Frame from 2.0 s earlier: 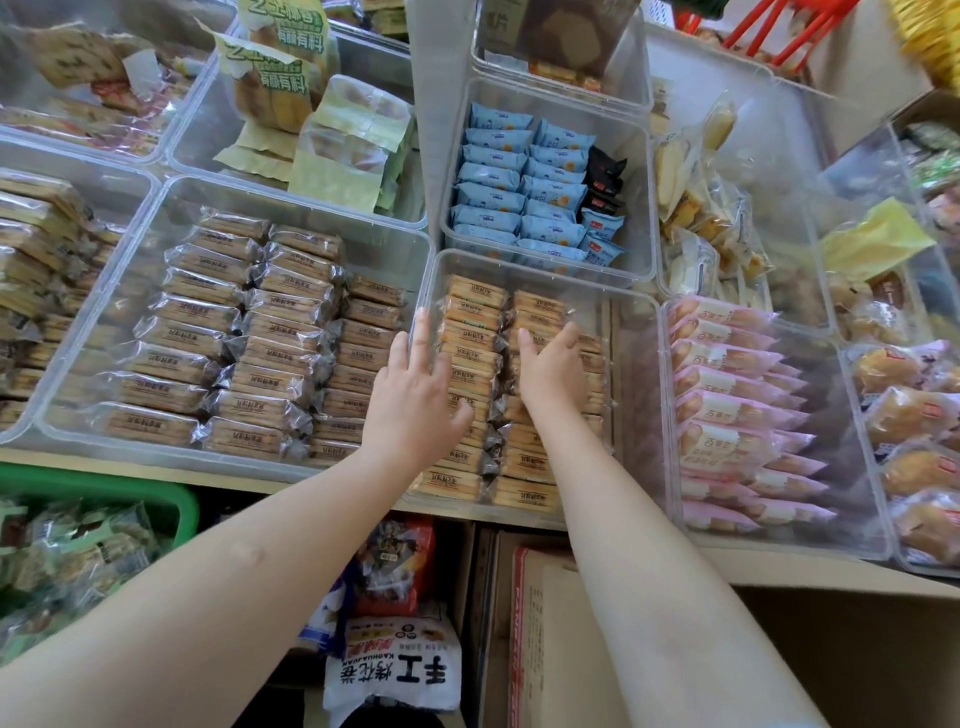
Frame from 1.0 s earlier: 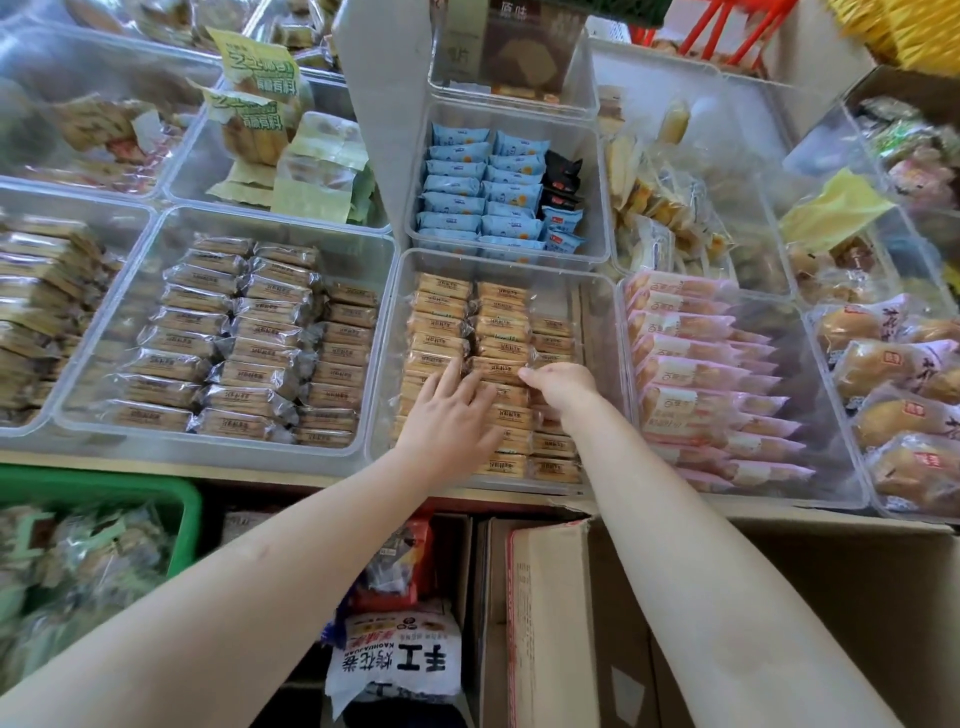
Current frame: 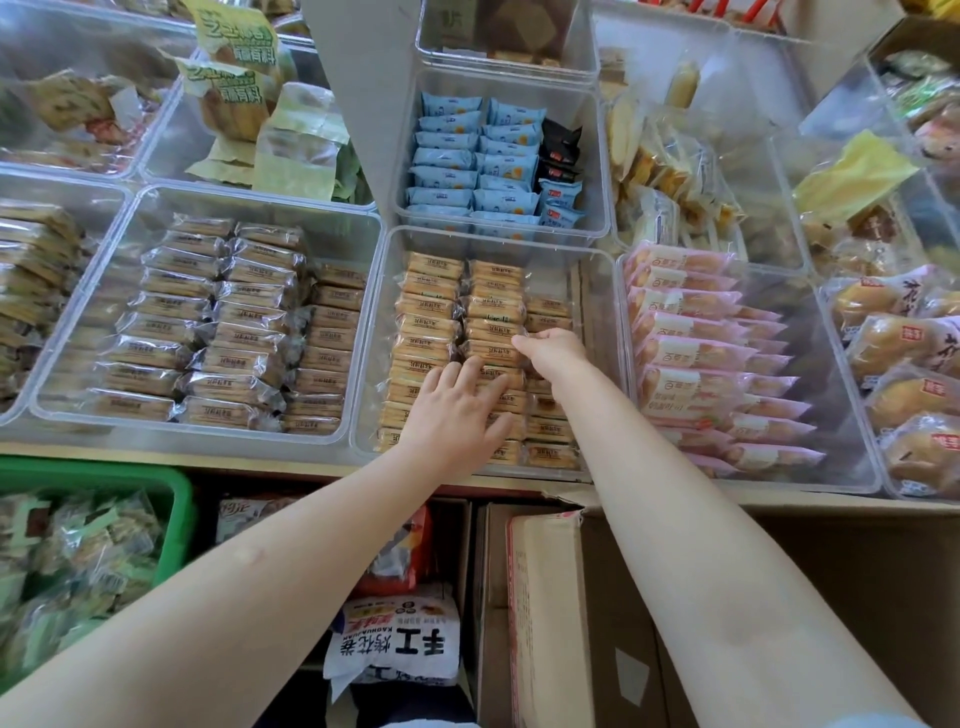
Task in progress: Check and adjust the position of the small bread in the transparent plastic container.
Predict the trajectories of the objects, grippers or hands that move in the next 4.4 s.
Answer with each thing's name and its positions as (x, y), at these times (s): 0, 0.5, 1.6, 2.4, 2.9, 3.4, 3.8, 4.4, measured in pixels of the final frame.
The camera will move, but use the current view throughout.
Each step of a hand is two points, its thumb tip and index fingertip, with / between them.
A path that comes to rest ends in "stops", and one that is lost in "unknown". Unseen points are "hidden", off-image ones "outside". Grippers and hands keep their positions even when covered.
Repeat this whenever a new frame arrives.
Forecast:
small wrapped golden bread: (509, 401) (500, 396) (495, 417) (493, 396) stops
left hand: (511, 408)/(505, 369) (486, 416)/(477, 376) (480, 448)/(475, 412) (499, 471)/(494, 427) (496, 468)/(495, 422) (522, 470)/(512, 400) (522, 466)/(515, 398) (498, 427)/(491, 381)
right hand: (510, 336)/(521, 341) (510, 386)/(531, 403) (515, 422)/(529, 433) (516, 439)/(533, 444) (523, 444)/(529, 452) (515, 416)/(519, 428) (525, 401)/(528, 406) (524, 372)/(530, 380)

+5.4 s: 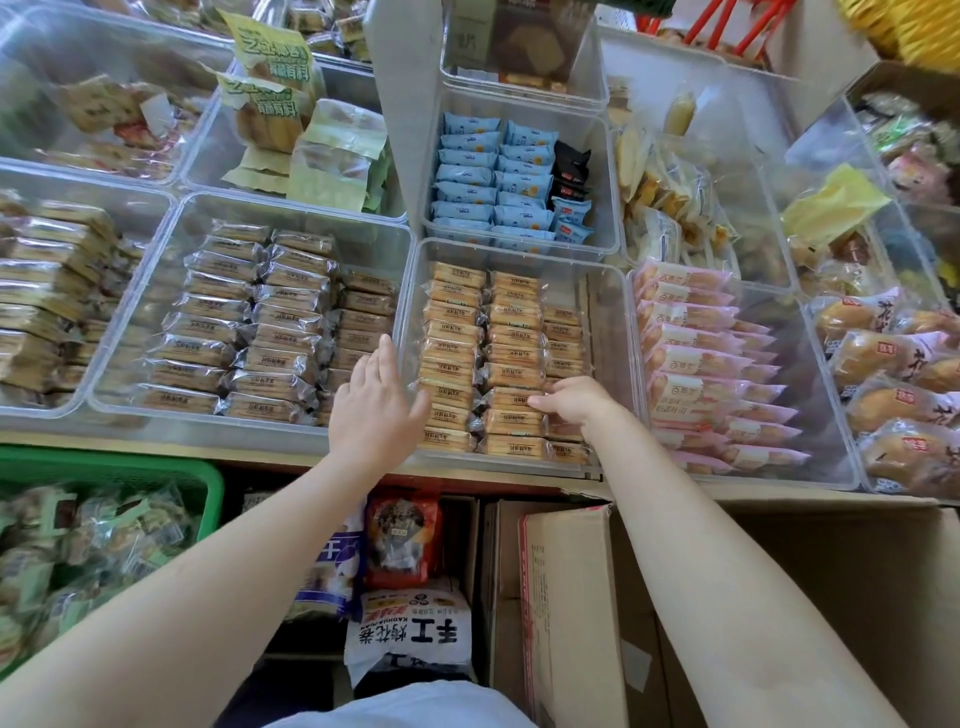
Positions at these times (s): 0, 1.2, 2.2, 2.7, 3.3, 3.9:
left hand: (420, 383)/(377, 335) (523, 461)/(523, 432) (500, 426)/(498, 402) (426, 410)/(419, 405) (415, 414)/(415, 404) (412, 395)/(406, 398)
right hand: (529, 398)/(545, 393) (531, 455)/(528, 441) (529, 405)/(564, 408) (441, 423)/(475, 398) (464, 437)/(475, 440) (468, 430)/(464, 440)

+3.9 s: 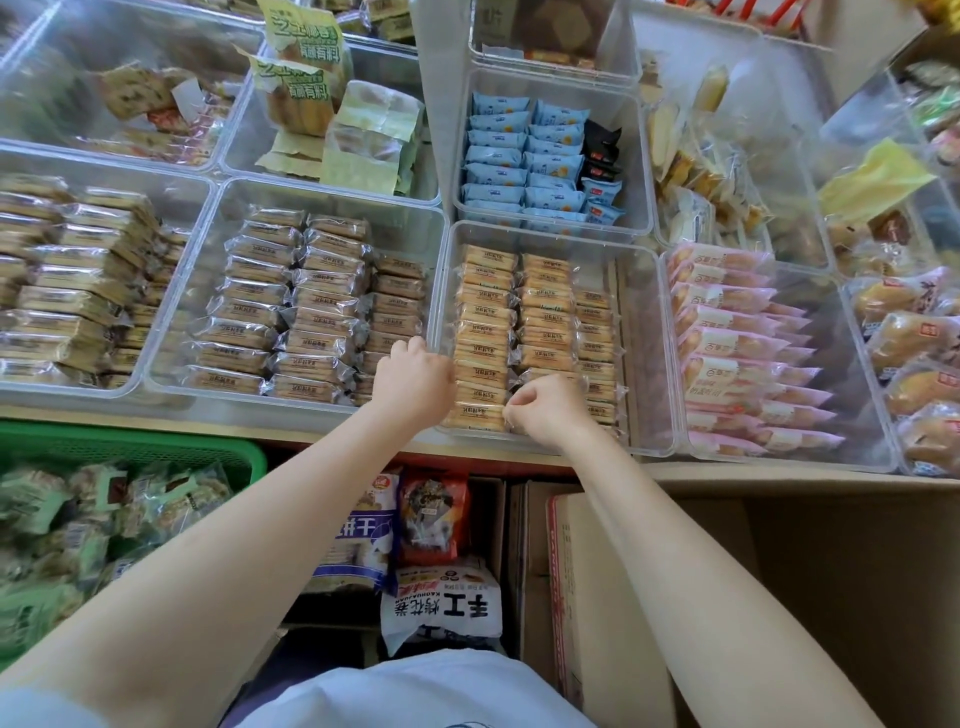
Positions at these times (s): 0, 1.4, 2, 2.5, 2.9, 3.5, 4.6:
left hand: (449, 377)/(442, 380) (446, 377)/(432, 374) (473, 373)/(472, 342) (515, 380)/(498, 332) (453, 338)/(433, 294) (466, 333)/(450, 287) (468, 316)/(462, 281)
right hand: (504, 411)/(501, 421) (488, 387)/(518, 381) (502, 356)/(532, 342) (527, 346)/(527, 310) (461, 349)/(484, 303) (511, 309)/(518, 307) (488, 316)/(495, 296)

